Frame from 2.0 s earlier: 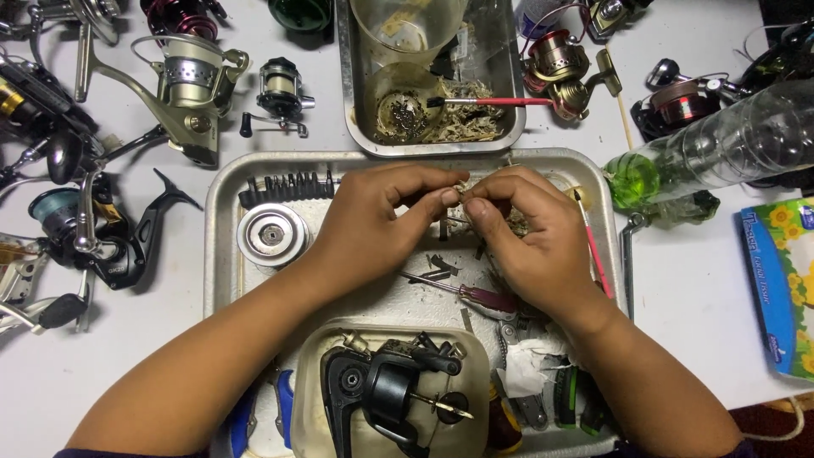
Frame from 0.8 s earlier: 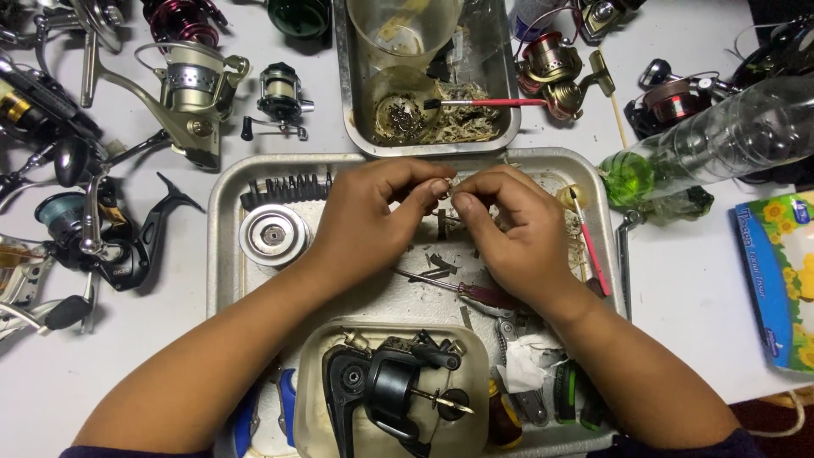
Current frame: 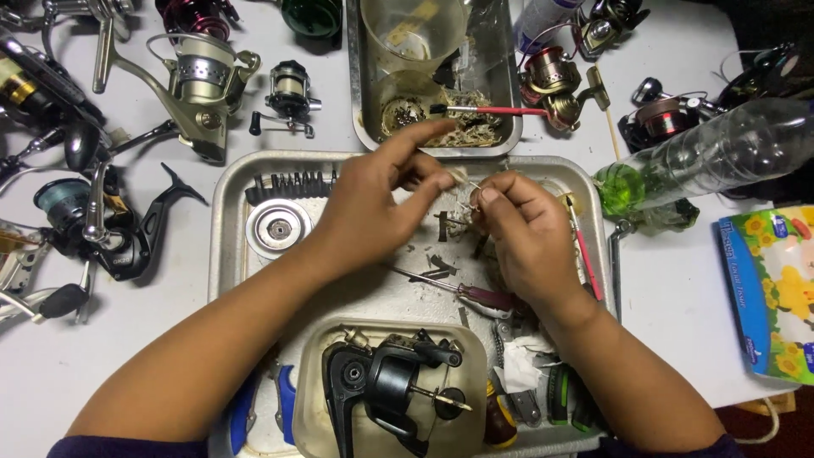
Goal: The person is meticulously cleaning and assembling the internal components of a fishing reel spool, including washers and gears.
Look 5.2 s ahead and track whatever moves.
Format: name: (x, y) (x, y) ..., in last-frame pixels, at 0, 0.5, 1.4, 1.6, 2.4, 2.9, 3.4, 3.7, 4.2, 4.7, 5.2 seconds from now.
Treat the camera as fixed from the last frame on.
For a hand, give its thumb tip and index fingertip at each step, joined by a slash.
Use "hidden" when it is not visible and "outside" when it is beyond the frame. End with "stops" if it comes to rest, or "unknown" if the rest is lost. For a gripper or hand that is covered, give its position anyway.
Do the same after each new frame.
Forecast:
small metal washer: (476, 197) (482, 200) (485, 204) hidden hidden hidden (463, 221) (463, 216) (462, 208) hidden hidden
left hand: (449, 190)/(453, 126) (456, 213)/(466, 204) (449, 203)/(453, 214) (459, 229)/(469, 223) (449, 194)/(451, 202) (439, 185)/(442, 196) (455, 216)/(452, 221) (455, 215)/(452, 220) (452, 205)/(454, 210) (485, 221)/(491, 186) (464, 208)/(485, 199)
right hand: (488, 197)/(477, 204) (503, 189)/(497, 190) (492, 195)/(486, 213) (498, 190)/(489, 205) (458, 214)/(471, 210) (457, 239)/(474, 250) (470, 218)/(475, 204) (475, 207)/(474, 203) (478, 214)/(476, 200) (473, 221)/(474, 221) (478, 222)/(471, 213)

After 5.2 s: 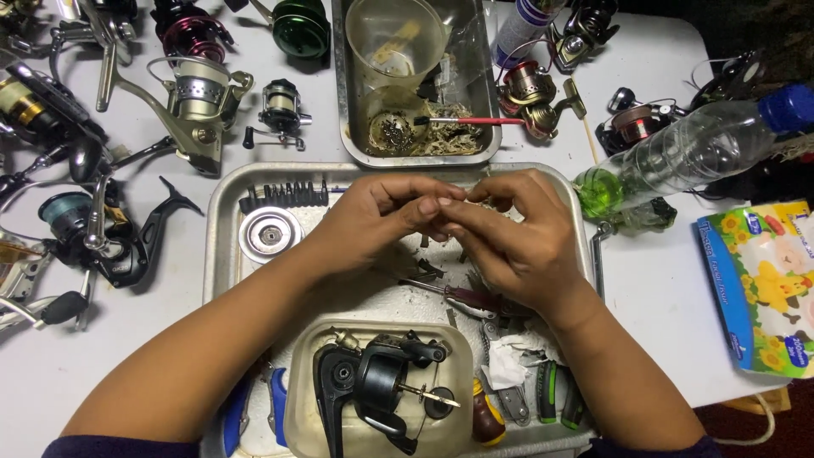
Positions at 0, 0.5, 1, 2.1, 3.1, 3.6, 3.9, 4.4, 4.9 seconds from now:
wad of dirty tissue scraps: (457, 227) (457, 227) (457, 227) (457, 227) (457, 227) (457, 227) (457, 227) (457, 227) (539, 229)
left hand: (438, 202)/(460, 195) (437, 201)/(456, 178) (408, 179)/(427, 214) (288, 277)/(268, 183) (323, 248)/(320, 193) (459, 244)/(475, 212) (459, 227)/(534, 213) (472, 216)/(526, 193) (549, 202)/(535, 221)
right hand: (452, 216)/(446, 208) (450, 215)/(457, 199) (493, 180)/(492, 177) (390, 228)/(391, 214) (514, 224)/(501, 191) (607, 264)/(588, 226) (577, 241)/(569, 221) (554, 229)/(557, 230) (559, 198)/(551, 174)

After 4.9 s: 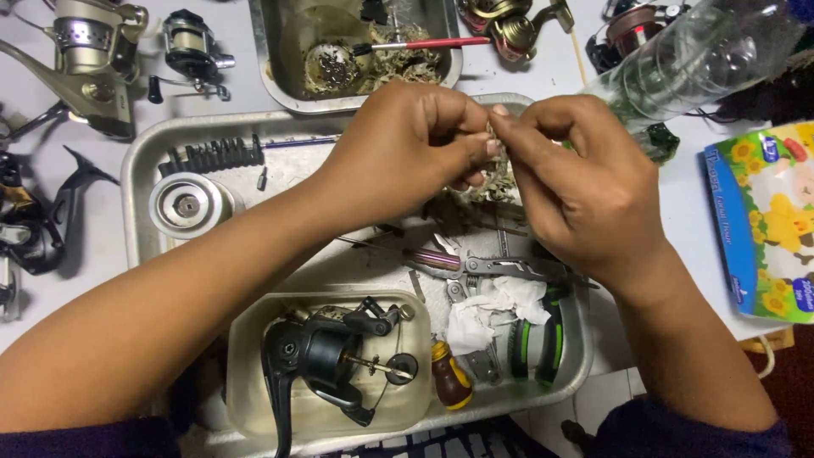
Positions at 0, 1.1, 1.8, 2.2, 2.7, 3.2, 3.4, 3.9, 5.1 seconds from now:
silver spool with yellow line: (191, 206) (191, 206) (191, 206) (191, 206) (186, 211) (274, 144) (274, 145) (164, 179) (280, 187)
wad of dirty tissue scraps: (490, 178) (423, 179) stops
left hand: (500, 142)/(482, 168) (263, 172)/(382, 124) (62, 225)/(48, 120) (223, 257)/(148, 119) (232, 250)/(194, 178) (325, 200)/(267, 81) (109, 126)/(260, 105) (143, 140)/(233, 125) (338, 231)/(292, 124)
right hand: (514, 136)/(497, 106) (540, 216)/(480, 150) (421, 189)/(383, 179) (402, 195)/(334, 159) (371, 191)/(352, 154) (289, 97)/(276, 92) (248, 130)/(257, 78) (137, 220)/(126, 101) (300, 119)/(308, 113)

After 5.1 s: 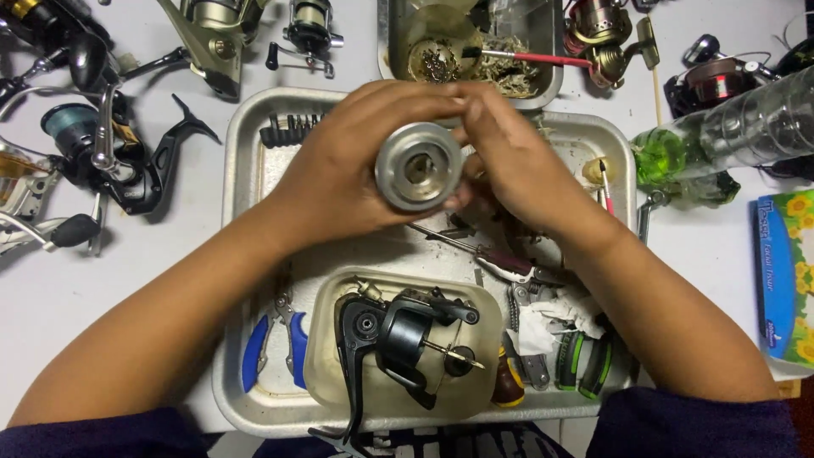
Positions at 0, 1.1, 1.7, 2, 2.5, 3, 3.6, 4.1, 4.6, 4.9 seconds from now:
silver spool with yellow line: (420, 167) (381, 173) (380, 112) (397, 138) (424, 183) (432, 201) stops
screwdriver with translucent purple handle: (477, 252) hidden (510, 168) (652, 220) (653, 176) (640, 229) (573, 243) (546, 239) (528, 248) (485, 271)
left hand: (460, 216)/(457, 110) (419, 224)/(402, 138) (344, 35)/(406, 64) (366, 78)/(426, 104) (403, 130)/(434, 152) (420, 140)/(454, 173) (419, 140)/(457, 171) (419, 145)/(454, 172) stops
right hand: (471, 106)/(435, 103) (491, 197)/(480, 197) (528, 199)/(508, 157) (663, 198)/(599, 139) (615, 172)/(602, 154) (565, 203)/(596, 187) (509, 228)/(528, 219) (490, 225)/(514, 208) (471, 222)/(495, 219) (451, 239)/(450, 239)

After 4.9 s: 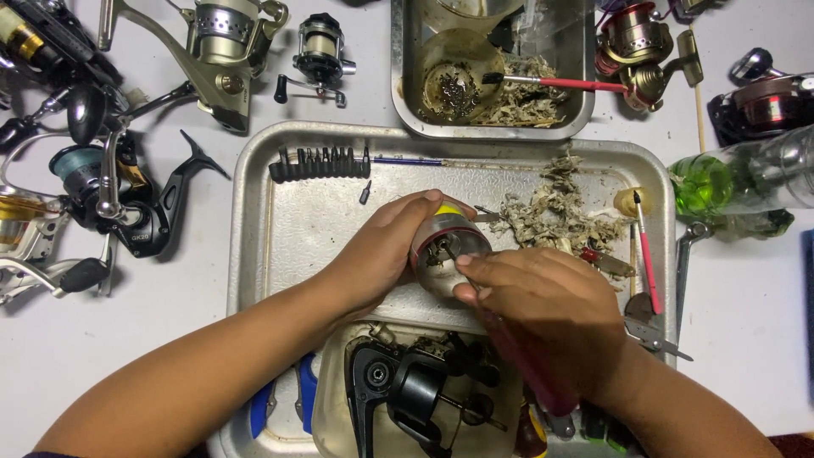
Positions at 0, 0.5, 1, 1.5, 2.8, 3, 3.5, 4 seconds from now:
silver spool with yellow line: (450, 252) (449, 244) (455, 243) (459, 228) (561, 197) (554, 200) (542, 205) (648, 200)
screwdriver with translucent purple handle: (506, 333) (503, 301) (689, 260) (478, 250) (612, 133) (607, 137) (595, 139) (724, 121)
left hand: (438, 193)/(473, 217) (431, 184)/(466, 204) (443, 187)/(462, 205) (451, 194)/(457, 194) (389, 241)/(413, 208) (368, 254)/(393, 211) (365, 253)/(391, 217) (358, 248)/(378, 224)
right hand: (470, 305)/(468, 304) (476, 298)/(488, 309) (650, 242)/(706, 237) (463, 280)/(485, 187) (630, 199)/(566, 167) (625, 199)/(558, 164) (606, 198)/(543, 160) (745, 209)/(643, 155)

